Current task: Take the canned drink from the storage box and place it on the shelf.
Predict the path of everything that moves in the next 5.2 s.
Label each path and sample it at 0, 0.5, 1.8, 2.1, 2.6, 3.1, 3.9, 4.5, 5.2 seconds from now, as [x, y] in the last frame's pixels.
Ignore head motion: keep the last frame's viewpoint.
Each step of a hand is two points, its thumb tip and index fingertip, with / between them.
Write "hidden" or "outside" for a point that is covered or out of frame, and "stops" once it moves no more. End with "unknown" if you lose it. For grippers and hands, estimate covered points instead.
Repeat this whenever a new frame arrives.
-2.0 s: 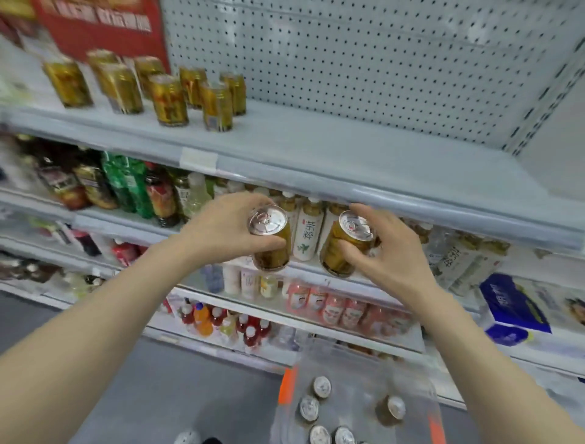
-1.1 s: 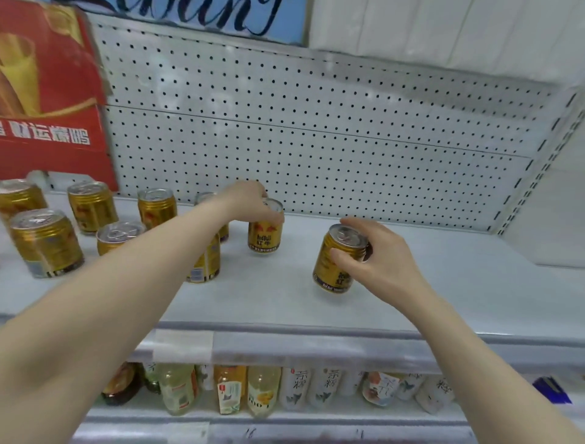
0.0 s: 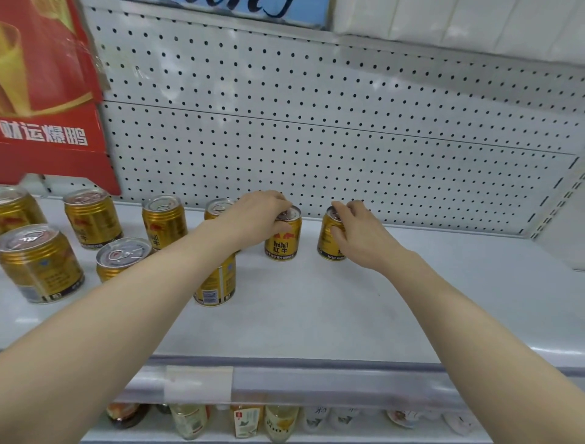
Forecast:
gold Red Bull can: [283, 233] hidden hidden hidden hidden hidden [282, 222] stops
gold Red Bull can: outside outside outside outside outside outside outside outside [294, 290]
gold Red Bull can: outside outside outside outside outside outside outside outside [394, 300]
left hand: [290, 224]/[291, 205] [332, 248]/[338, 220] outside outside outside outside outside outside/[380, 363] [323, 277]/[292, 246]
right hand: [336, 225]/[335, 207] [386, 248]/[383, 214] outside outside outside outside outside outside [379, 278]/[388, 246]

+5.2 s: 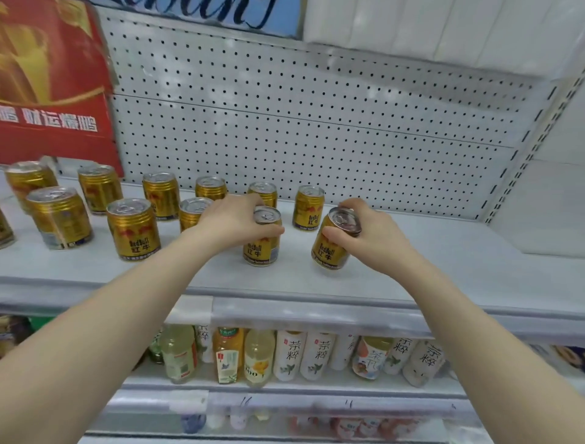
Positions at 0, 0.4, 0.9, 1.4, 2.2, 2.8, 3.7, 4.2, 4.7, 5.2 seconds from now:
gold Red Bull can: [262, 236] [263, 237] [262, 239] [241, 221] stops
gold Red Bull can: [335, 238] [315, 234] [316, 235] stops
gold Red Bull can: outside outside outside outside outside outside outside outside outside [397, 241]
gold Red Bull can: outside outside outside outside outside outside outside outside [561, 438] [468, 283]
left hand: [287, 229]/[265, 209] [282, 231]/[273, 205] [286, 229]/[277, 192] [386, 322]/[381, 294] outside outside outside outside outside/[456, 413] [432, 234]/[391, 200]
right hand: [328, 227]/[338, 206] [303, 222]/[315, 206] [315, 223]/[322, 199] [444, 338]/[436, 300] outside outside outside outside outside/[549, 393] [465, 275]/[468, 251]

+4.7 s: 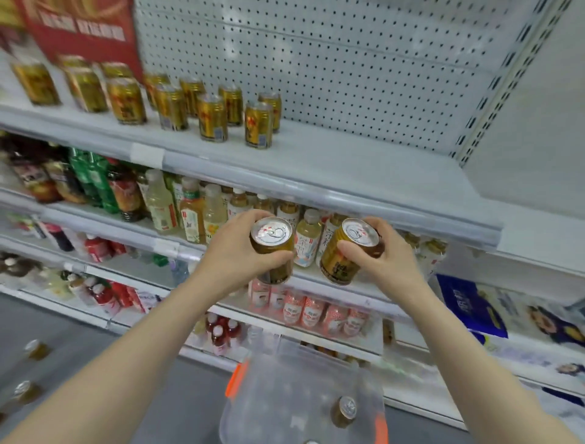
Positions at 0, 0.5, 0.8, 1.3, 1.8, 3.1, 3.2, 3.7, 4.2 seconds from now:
gold Red Bull can: [272, 249] [272, 106] [296, 103] [305, 124] [306, 125] [305, 118] stops
gold Red Bull can: [349, 250] [323, 141] [323, 131] [329, 128] [335, 124] [342, 129] stops
left hand: [293, 254]/[275, 217] [289, 93]/[277, 74] [310, 94]/[302, 79] [314, 116]/[310, 102] [312, 106]/[313, 91] [328, 183]/[334, 169] [329, 222]/[333, 207] [308, 413]/[316, 392] outside/[319, 442]
right hand: [342, 243]/[354, 223] [314, 131]/[333, 121] [316, 123]/[335, 116] [322, 123]/[339, 117] [328, 115]/[344, 113] [386, 201]/[401, 182] [395, 245]/[407, 224] outside/[354, 418] outside/[337, 443]

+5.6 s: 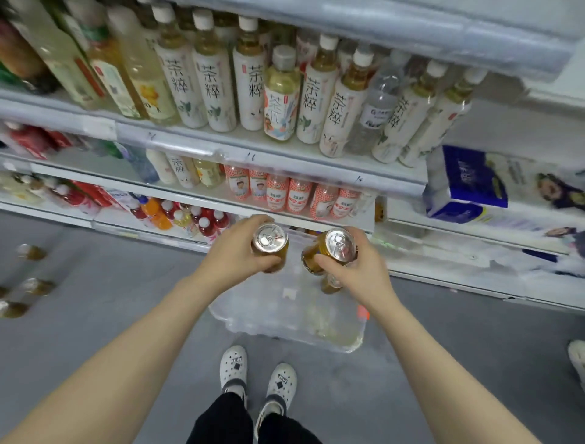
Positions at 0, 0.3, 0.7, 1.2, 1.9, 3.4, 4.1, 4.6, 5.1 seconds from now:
gold Red Bull can: [271, 245] [250, 197] outside outside outside hidden hidden hidden outside
gold Red Bull can: [330, 250] [351, 193] outside outside outside hidden hidden hidden outside
gold Red Bull can: [331, 284] [331, 284] [331, 284] [331, 284] [331, 284] [331, 284] [327, 281] [334, 255] [461, 115]
left hand: [281, 262]/[274, 223] [266, 213]/[254, 164] outside outside outside [311, 240]/[311, 215] [291, 266]/[295, 235] [292, 255]/[296, 228] [334, 130]/[335, 113]
right hand: [317, 261]/[332, 237] [334, 199]/[363, 163] outside outside outside [355, 273]/[356, 252] [328, 308]/[337, 286] [326, 263]/[344, 248] [427, 119]/[440, 79]

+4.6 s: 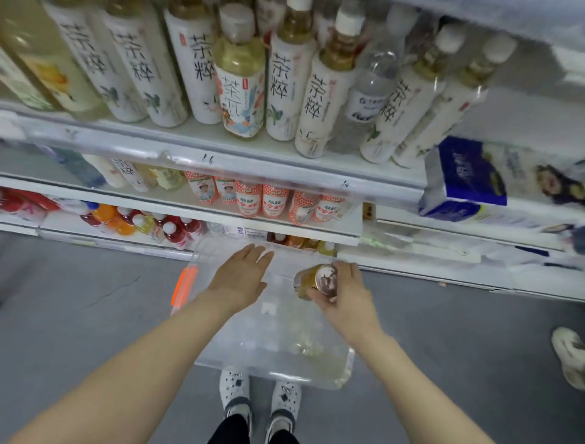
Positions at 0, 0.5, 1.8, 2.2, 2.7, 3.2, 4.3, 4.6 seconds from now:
gold Red Bull can: [316, 281] [471, 140] outside outside outside stops
left hand: [266, 277]/[270, 244] [304, 139]/[306, 107] outside outside outside outside outside outside
right hand: [307, 291]/[328, 269] [478, 127]/[492, 48] outside outside outside outside outside outside

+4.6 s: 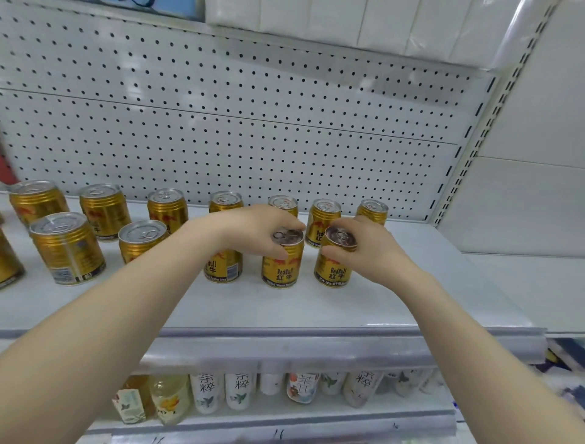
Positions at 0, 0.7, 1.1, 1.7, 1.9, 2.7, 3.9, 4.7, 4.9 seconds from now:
gold Red Bull can: [167, 209] [167, 209] [167, 209] [160, 212] [164, 210] [150, 206] stops
gold Red Bull can: [225, 203] [225, 203] [225, 203] [199, 214] [205, 212] [216, 212] stops
gold Red Bull can: [143, 240] [143, 240] [143, 240] [143, 240] [143, 240] [142, 256] [143, 262] stops
gold Red Bull can: [223, 261] [223, 261] [223, 261] [223, 261] [223, 261] [204, 250] [206, 241] stops
gold Red Bull can: [282, 259] [283, 255] [321, 270] stops
gold Red Bull can: [335, 257] [334, 256] [340, 253] [350, 249] stops
gold Red Bull can: [7, 259] [7, 259] [7, 259] [7, 259] [7, 259] [7, 259] outside outside outside
gold Red Bull can: [67, 247] [67, 247] [67, 247] [67, 247] [67, 247] [67, 247] [80, 249] stops
left hand: [291, 253]/[308, 223] [299, 252]/[295, 222] [202, 198]/[202, 166] [172, 205]/[176, 193] [177, 205]/[174, 194] [154, 246]/[163, 223] outside outside outside/[11, 160]
right hand: [323, 244]/[330, 220] [325, 239]/[331, 219] [284, 199]/[288, 181] [201, 200]/[229, 194] [206, 199]/[231, 197] [193, 233]/[204, 215] [5, 223]/[67, 201] outside/[29, 206] [68, 186]/[91, 167]

